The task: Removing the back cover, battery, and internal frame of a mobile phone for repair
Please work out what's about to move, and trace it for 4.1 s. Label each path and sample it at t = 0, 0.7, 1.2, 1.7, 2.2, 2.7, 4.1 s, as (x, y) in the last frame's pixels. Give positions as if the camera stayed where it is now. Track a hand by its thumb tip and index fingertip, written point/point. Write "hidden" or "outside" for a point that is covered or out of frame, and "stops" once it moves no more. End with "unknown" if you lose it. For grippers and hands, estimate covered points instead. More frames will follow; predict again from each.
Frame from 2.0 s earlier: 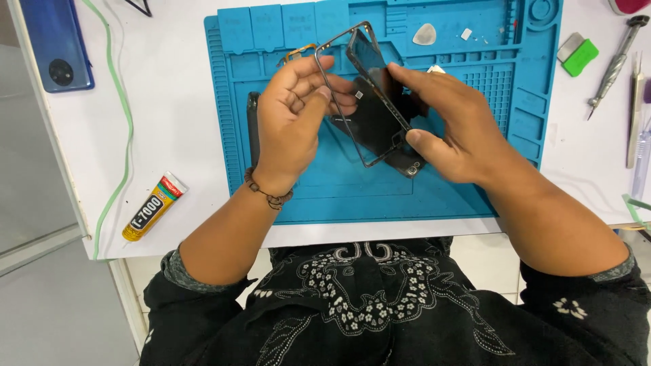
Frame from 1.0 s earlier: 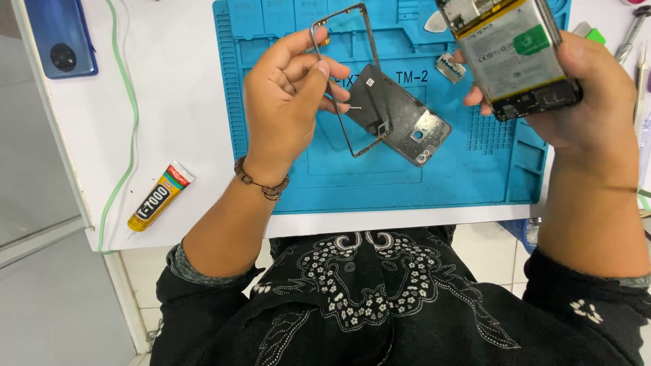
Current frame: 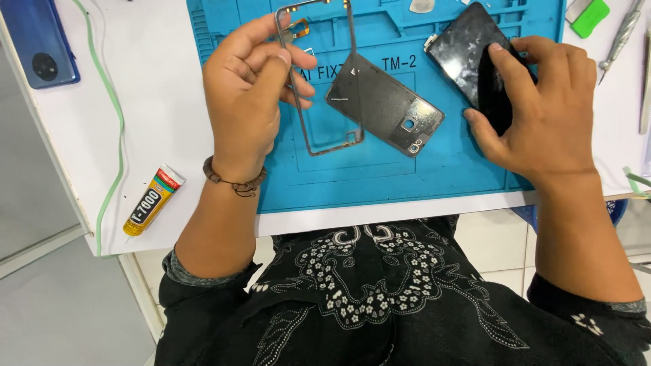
thin metal phone frame: (319, 76) (296, 83) (329, 127) (331, 129) stops
tiny silver side button: (339, 99) hidden hidden (371, 102) (368, 96) (348, 99) hidden
left hand: (280, 56)/(291, 18) (255, 43)/(266, 25) (334, 89)/(353, 78) (331, 113)/(345, 101) (340, 95)/(336, 107) (342, 98)/(337, 110) (348, 102)/(334, 107)
right hand: (468, 107)/(496, 47) (338, 87)/(351, 101) (409, 74)/(412, 80) (384, 98)/(387, 98) (382, 89)/(387, 88) (357, 85)/(371, 97) (371, 92)/(362, 82)

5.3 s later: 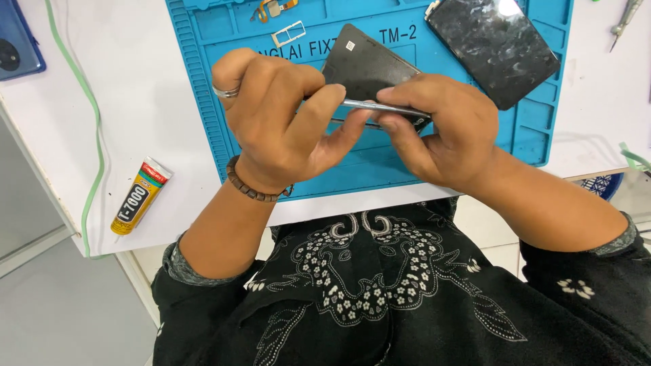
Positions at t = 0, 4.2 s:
left hand: (363, 114)/(336, 96) (359, 113)/(337, 112)

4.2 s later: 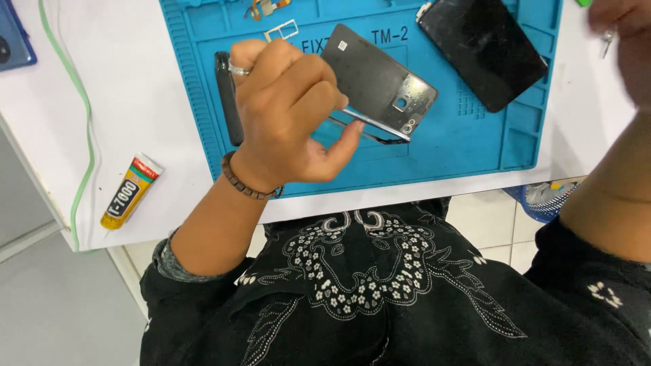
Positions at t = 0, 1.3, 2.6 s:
thin metal phone frame: (341, 115) (338, 113) (351, 103)
left hand: (355, 110)/(333, 108) (357, 111)/(327, 116) (348, 87)/(323, 91)

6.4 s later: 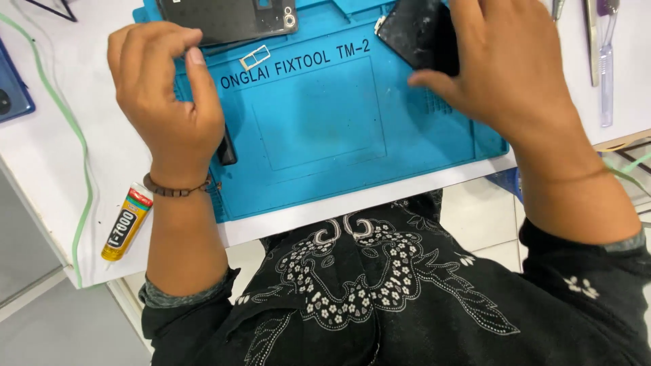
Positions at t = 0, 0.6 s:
left hand: (187, 49)/(202, 40) (285, 79)/(272, 31)
right hand: (419, 83)/outside (474, 31)/(407, 40)

